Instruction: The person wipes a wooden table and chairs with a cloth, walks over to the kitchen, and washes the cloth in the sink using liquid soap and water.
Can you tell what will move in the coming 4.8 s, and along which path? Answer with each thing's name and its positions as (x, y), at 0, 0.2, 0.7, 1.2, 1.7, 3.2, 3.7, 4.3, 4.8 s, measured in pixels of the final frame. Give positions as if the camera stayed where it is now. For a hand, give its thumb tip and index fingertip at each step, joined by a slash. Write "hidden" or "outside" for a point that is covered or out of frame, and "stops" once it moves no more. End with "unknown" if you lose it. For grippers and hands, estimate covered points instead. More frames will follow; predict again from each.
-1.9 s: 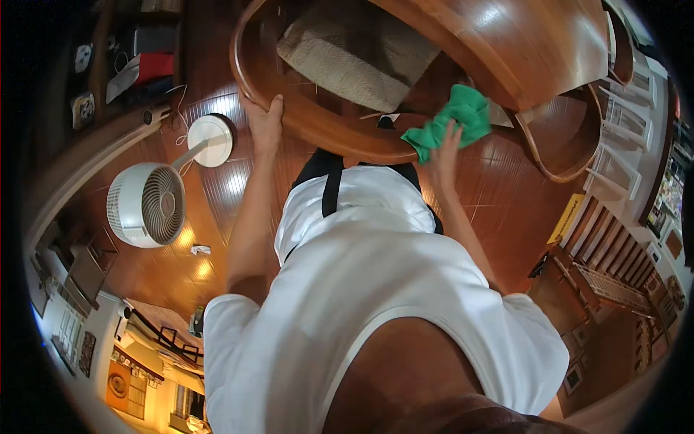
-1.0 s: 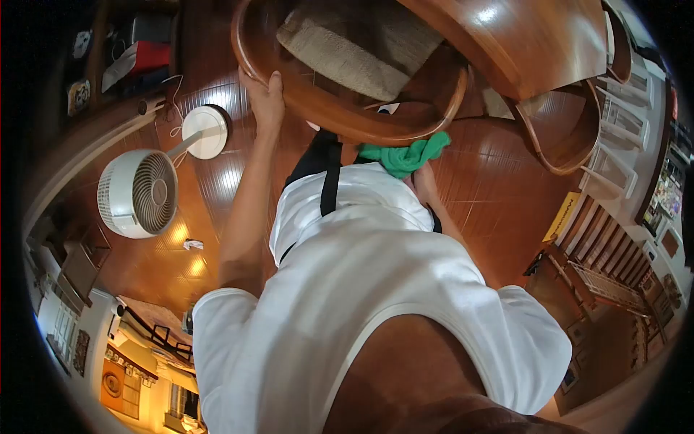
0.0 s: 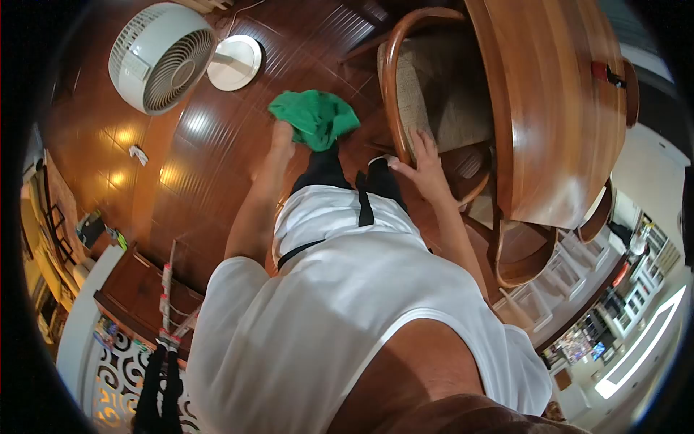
green cleaning cloth: (314, 116) (372, 140) outside (390, 18) (423, 17) (431, 11) outside hidden hidden
left hand: (299, 105)/(306, 102) (370, 127)/(386, 132) (388, 26)/(393, 33) (421, 29)/(421, 15) (405, 46)/(433, 29) (442, 9)/(435, 18) outside unknown
right hand: (396, 163)/(414, 131) (395, 165)/(411, 134) (402, 177)/(410, 131) (399, 176)/(408, 128) (405, 180)/(414, 129) (415, 167)/(416, 133) (417, 133)/(431, 116) unknown

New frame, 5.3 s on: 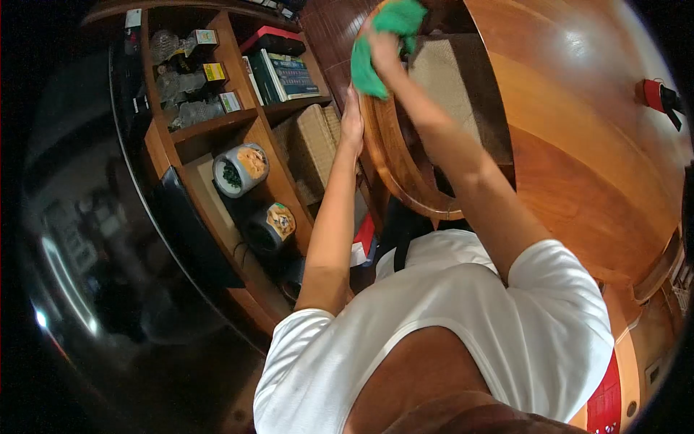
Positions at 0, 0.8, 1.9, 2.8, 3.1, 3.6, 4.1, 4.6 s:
green cleaning cloth: (385, 41) (390, 22) (346, 124) (400, 208) (441, 259) (475, 238) (488, 193) (465, 270)
left hand: (347, 89)/(361, 83) (350, 92)/(358, 84) (332, 114)/(335, 94) (385, 175)/(413, 179) (434, 220)/(455, 228) (445, 247)/(455, 219) (409, 221)/(431, 199) (491, 285)/(516, 273)
right hand: (365, 28)/(366, 33) (357, 29)/(372, 13) (364, 190)/(365, 134) (395, 209)/(398, 162) (423, 265)/(433, 234) (454, 244)/(468, 229) (498, 195)/(502, 190) (469, 275)/(477, 270)

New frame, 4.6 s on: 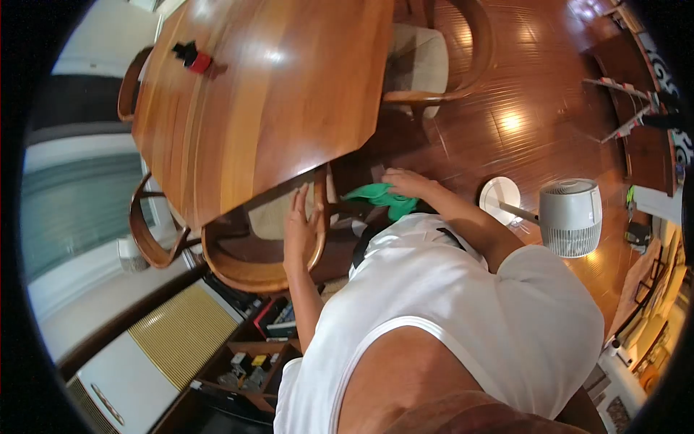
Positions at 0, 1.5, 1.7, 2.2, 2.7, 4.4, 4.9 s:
green cleaning cloth: (385, 199) (565, 93) (577, 76) hidden hidden hidden hidden
right hand: (391, 193)/(386, 184) (565, 81)/(565, 81) (576, 59)/(574, 59) unknown

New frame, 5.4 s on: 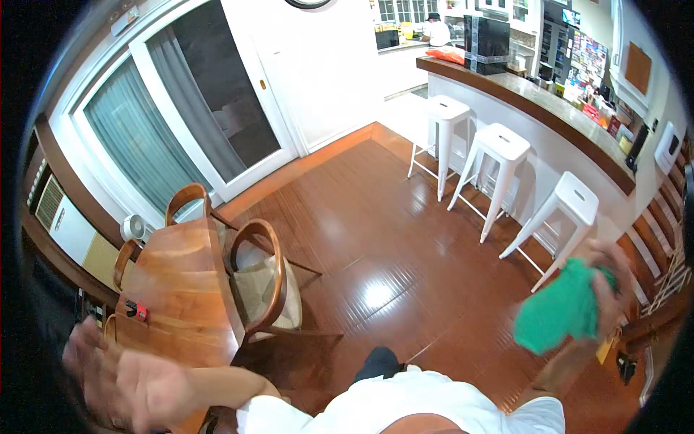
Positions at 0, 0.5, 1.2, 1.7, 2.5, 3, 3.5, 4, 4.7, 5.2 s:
green cleaning cloth: (564, 307) (446, 259) (424, 197) (388, 145) (391, 116) (392, 103) (404, 95) (421, 88) (441, 80) (451, 76)
left hand: (132, 424)/(74, 366) (216, 178)/(210, 172) (302, 51)/(311, 42) (286, 61)/(289, 61) (333, 33)/(334, 30) (364, 49)/(366, 49) (359, 93)/(359, 94) (398, 71)/(399, 72) (411, 73)/(411, 75) (417, 69)/(417, 70)
right hand: (593, 278)/(595, 249) (445, 248)/(444, 248) (423, 194)/(424, 197) (388, 140)/(389, 142) (388, 140)/(389, 144) (394, 100)/(395, 102) (404, 94)/(405, 97) (412, 93)/(414, 96) (441, 79)/(444, 81) (451, 75)/(455, 77)

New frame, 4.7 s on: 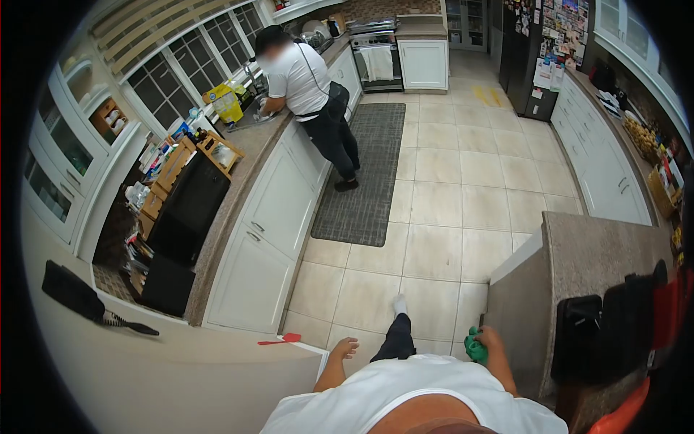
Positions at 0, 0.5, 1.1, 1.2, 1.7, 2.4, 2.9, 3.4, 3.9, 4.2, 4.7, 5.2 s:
green cleaning cloth: (475, 345) (473, 279) (482, 231) (486, 219) (486, 183) (468, 143) (460, 117) (454, 96) (447, 102) (434, 92) (415, 77) (399, 64)
left hand: (359, 345)/(357, 338) (341, 279)/(339, 275) (358, 236)/(355, 235) (365, 230)/(361, 231) (385, 188)/(384, 190) (377, 140)/(376, 142) (380, 131)/(379, 131) (385, 107)/(385, 110) (386, 112)/(386, 115) (369, 97)/(368, 99) (363, 82)/(363, 84) (359, 86)/(360, 87)
right hand: (474, 340)/(480, 331) (471, 275)/(478, 271) (480, 234)/(485, 233) (485, 221)/(490, 220) (484, 179)/(487, 179) (469, 141)/(473, 142) (457, 129)/(460, 130) (451, 93)/(453, 94) (447, 101)/(450, 102) (439, 91)/(441, 92) (415, 76)/(417, 77) (396, 63)/(397, 64)

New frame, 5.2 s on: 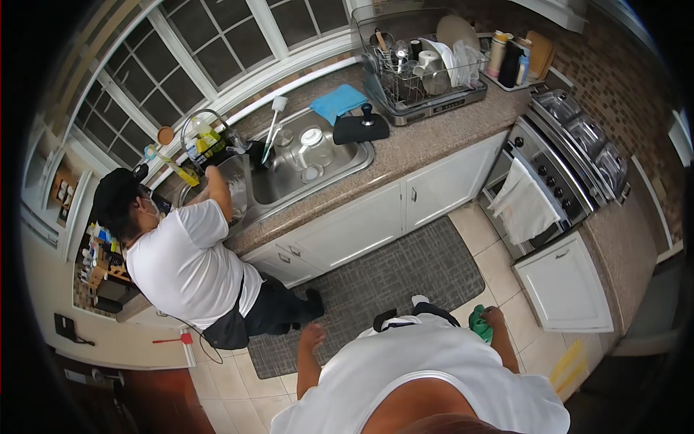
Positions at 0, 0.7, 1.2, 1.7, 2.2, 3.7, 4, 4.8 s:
green cleaning cloth: (480, 323) (484, 278) (472, 268) (484, 272) stops
left hand: (316, 325)/(318, 327) (350, 360)/(351, 361) (346, 346)/(345, 346) (359, 336)/(358, 335) (357, 326)/(355, 327) (361, 330)/(359, 331) stops
right hand: (479, 317)/(485, 312) (480, 273)/(484, 264) (468, 264)/(470, 255) (482, 271)/(484, 262) (481, 269)/(482, 259) (477, 271)/(479, 262) stops

